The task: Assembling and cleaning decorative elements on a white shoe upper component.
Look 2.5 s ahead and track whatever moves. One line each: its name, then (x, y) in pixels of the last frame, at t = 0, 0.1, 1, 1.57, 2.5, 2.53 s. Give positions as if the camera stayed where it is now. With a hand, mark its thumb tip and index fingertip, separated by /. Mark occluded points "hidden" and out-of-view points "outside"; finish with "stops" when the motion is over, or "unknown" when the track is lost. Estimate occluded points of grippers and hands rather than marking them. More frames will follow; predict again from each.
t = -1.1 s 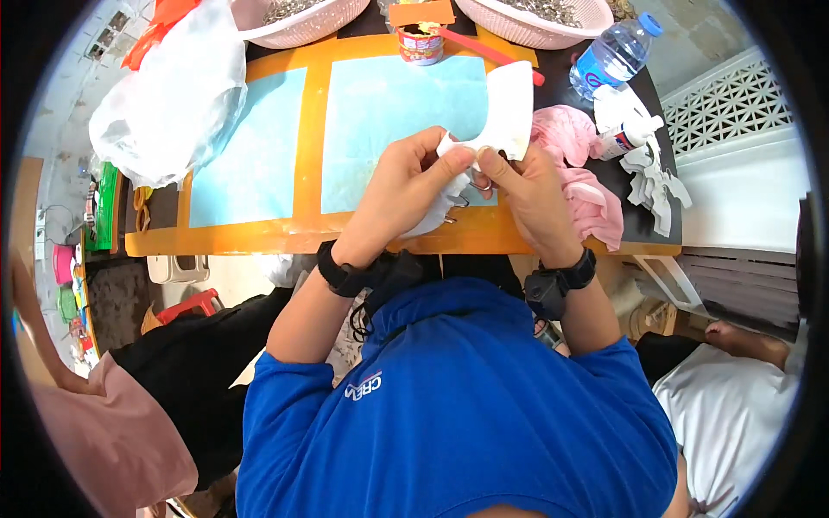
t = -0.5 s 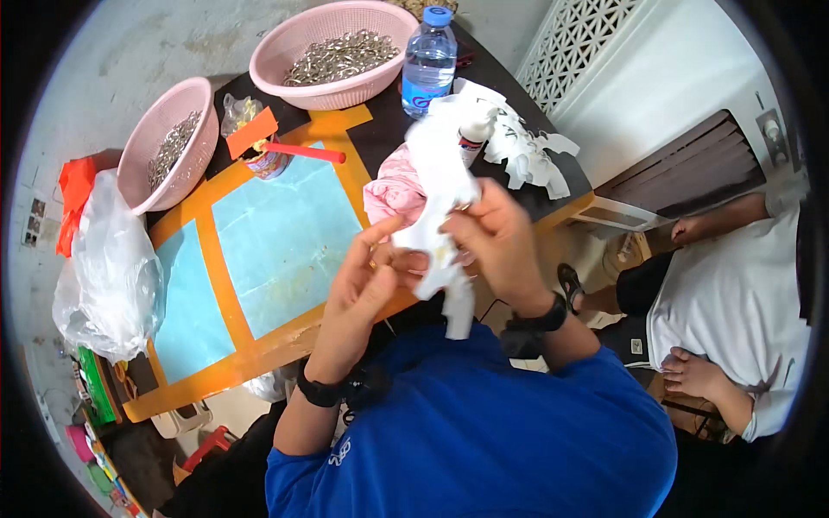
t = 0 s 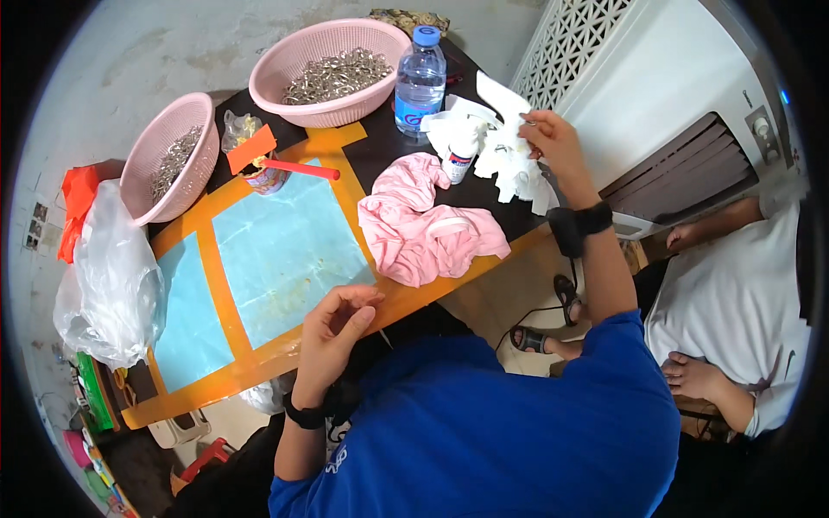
white shoe upper piece: (509, 140) (497, 143) (468, 188) stops
left hand: (372, 311)/(374, 294) (367, 314)/(370, 297) (172, 339)/(167, 326) (111, 269)/(95, 250) (103, 303)/(105, 294) (105, 307)/(105, 298)
right hand: (523, 129)/(523, 121) (506, 132)/(508, 121) (524, 114)/(506, 102) (268, 341)/(259, 341) (306, 337)/(298, 335) (308, 337)/(300, 335)

